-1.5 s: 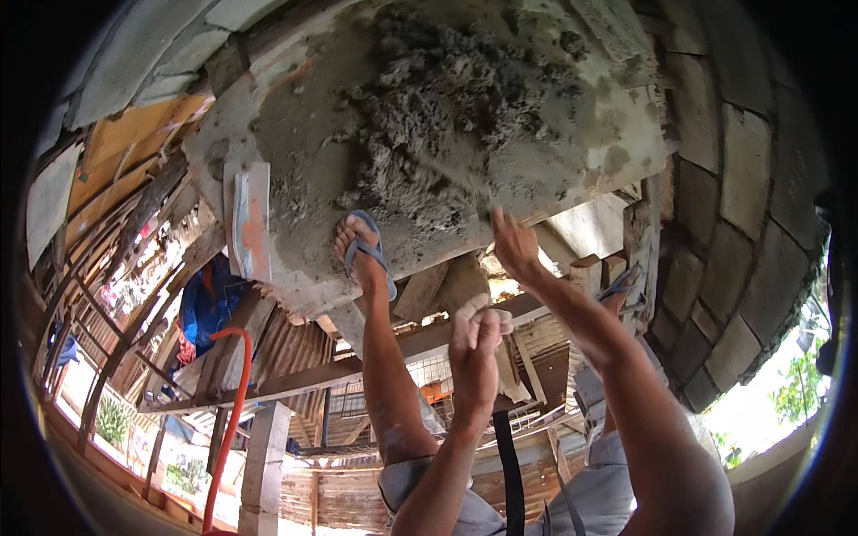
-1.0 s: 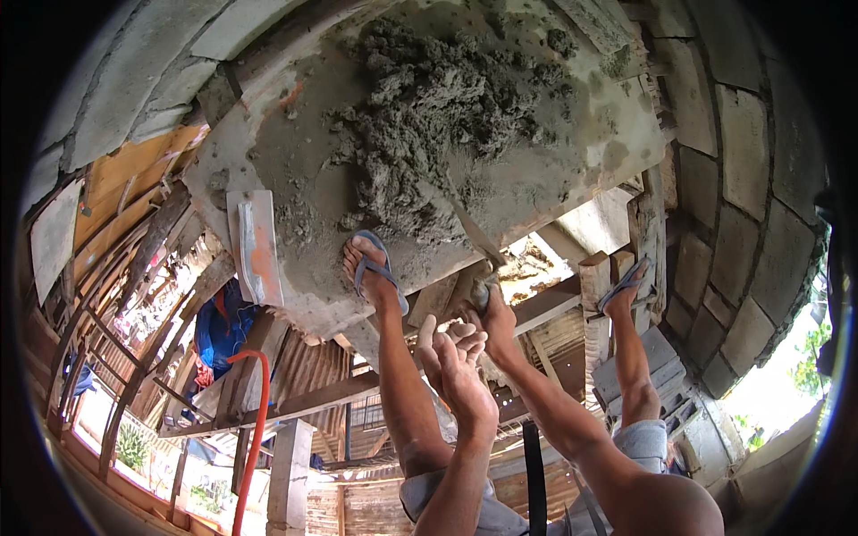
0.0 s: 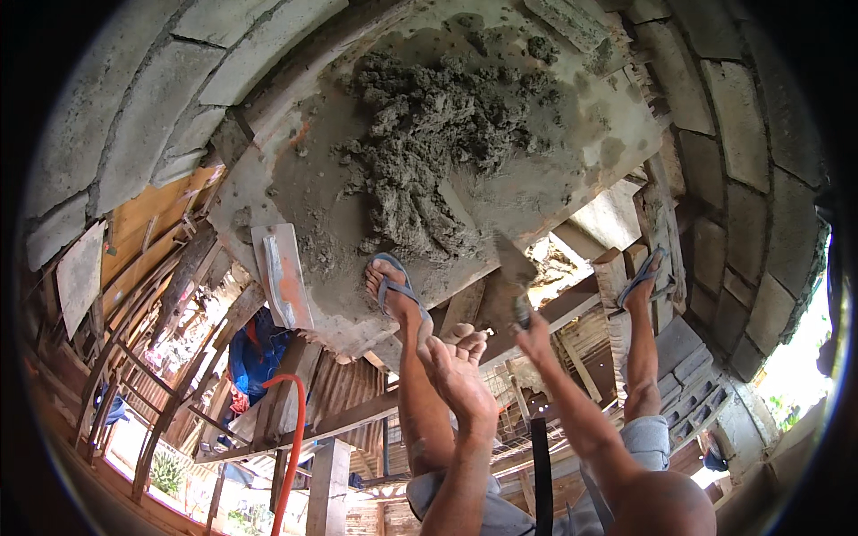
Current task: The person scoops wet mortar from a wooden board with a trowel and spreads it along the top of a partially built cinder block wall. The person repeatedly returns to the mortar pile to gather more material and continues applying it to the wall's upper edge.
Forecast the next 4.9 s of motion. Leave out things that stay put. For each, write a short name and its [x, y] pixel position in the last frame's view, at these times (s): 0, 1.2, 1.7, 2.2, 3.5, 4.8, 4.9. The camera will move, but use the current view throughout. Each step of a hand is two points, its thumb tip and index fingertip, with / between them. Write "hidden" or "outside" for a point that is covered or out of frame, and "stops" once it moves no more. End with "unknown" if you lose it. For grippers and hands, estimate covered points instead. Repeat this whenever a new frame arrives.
pointed steel masonry trowel: [516, 271] [737, 317] [768, 374] [759, 376] [762, 388] [408, 227] [420, 252]
left hand: [428, 342]/[430, 321] [576, 234]/[543, 217] [704, 185]/[674, 159] [749, 220]/[733, 196] [740, 238]/[723, 213] [448, 310]/[422, 299] [429, 318]/[402, 311]
right hand: [506, 323]/[515, 309] [726, 337]/[721, 329] [769, 368]/[766, 362] [769, 357]/[761, 360] [758, 379]/[755, 386] [412, 268]/[423, 272] [434, 290]/[445, 290]

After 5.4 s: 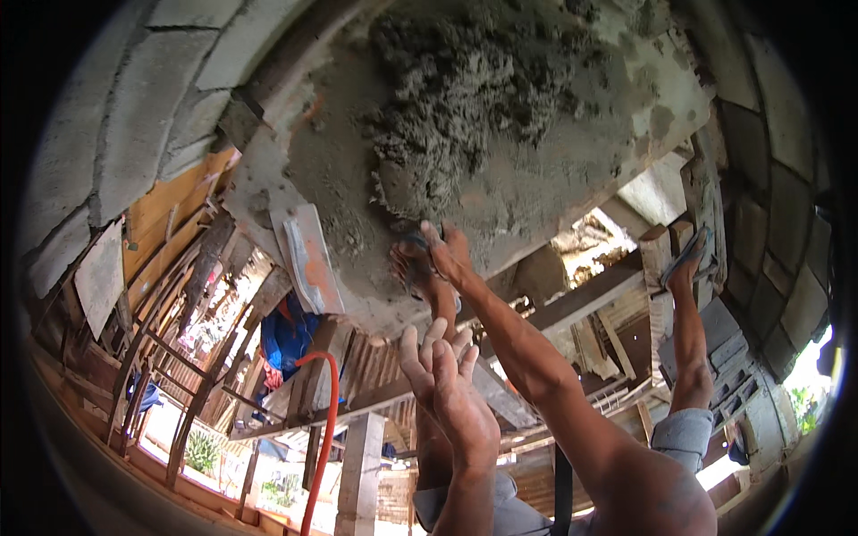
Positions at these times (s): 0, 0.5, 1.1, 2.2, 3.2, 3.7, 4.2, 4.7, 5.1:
pointed steel masonry trowel: [413, 204] [458, 179] [494, 206] [485, 187] [520, 216] [574, 219] [452, 224] [679, 279] [799, 342]
left hand: [433, 347]/[413, 330] [455, 342]/[430, 325] [438, 357]/[424, 338] [472, 357]/[463, 334] [474, 355]/[471, 332] [465, 360]/[464, 335] [473, 358]/[458, 336] [436, 251]/[398, 234] [577, 235]/[561, 225]
right hand: [424, 237]/[433, 247] [485, 246]/[489, 216] [500, 257]/[507, 246] [537, 229]/[525, 205] [532, 252]/[533, 225] [585, 269]/[592, 259] [488, 261]/[489, 255] [670, 354]/[665, 322] [790, 362]/[788, 345]

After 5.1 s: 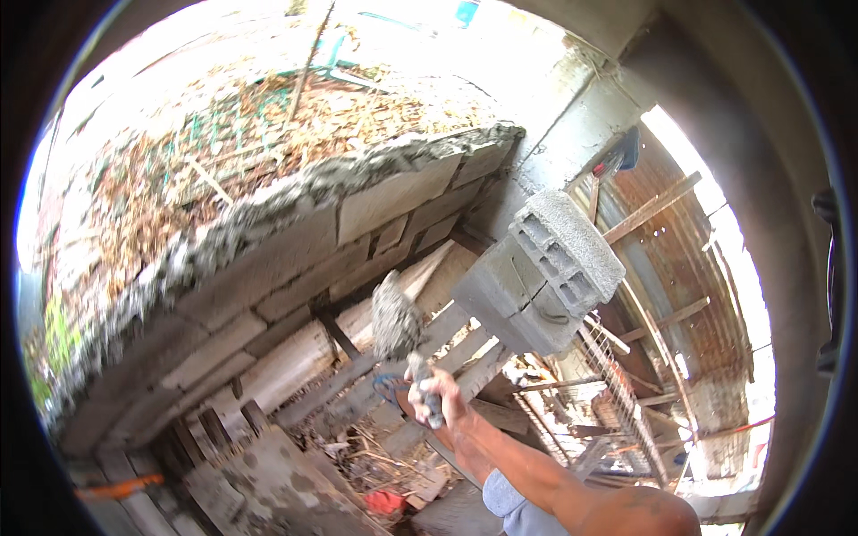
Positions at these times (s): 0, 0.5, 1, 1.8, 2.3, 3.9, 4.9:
pointed steel masonry trowel: [404, 338] [484, 127] [455, 133] [423, 283] outside outside outside
left hand: outside [324, 512]/[322, 511] outside/[329, 535] outside outside outside outside
right hand: [425, 385]/[411, 378] [469, 121]/[464, 129] [431, 139]/[455, 146] [423, 325]/[426, 318] outside outside outside

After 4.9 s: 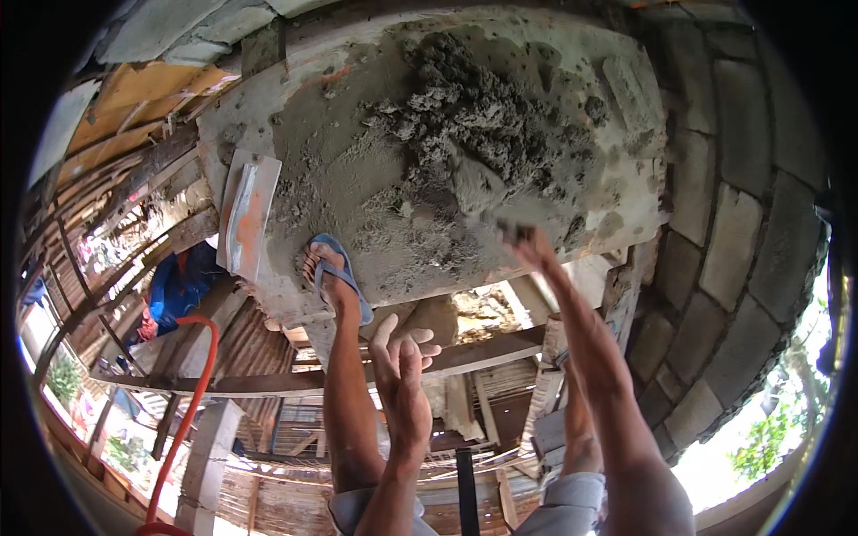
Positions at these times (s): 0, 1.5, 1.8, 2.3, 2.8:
pointed steel masonry trowel: [483, 197] [683, 459] [687, 453] [689, 461] [683, 466]
left hand: [407, 342]/[398, 321] [580, 309]/[580, 295] [630, 293]/[622, 283] [643, 292]/[635, 277] [623, 290]/[617, 282]
right hand: [505, 250]/[504, 247] [668, 475]/[667, 472] [674, 471]/[676, 469] [670, 476]/[671, 474] [667, 479]/[669, 479]

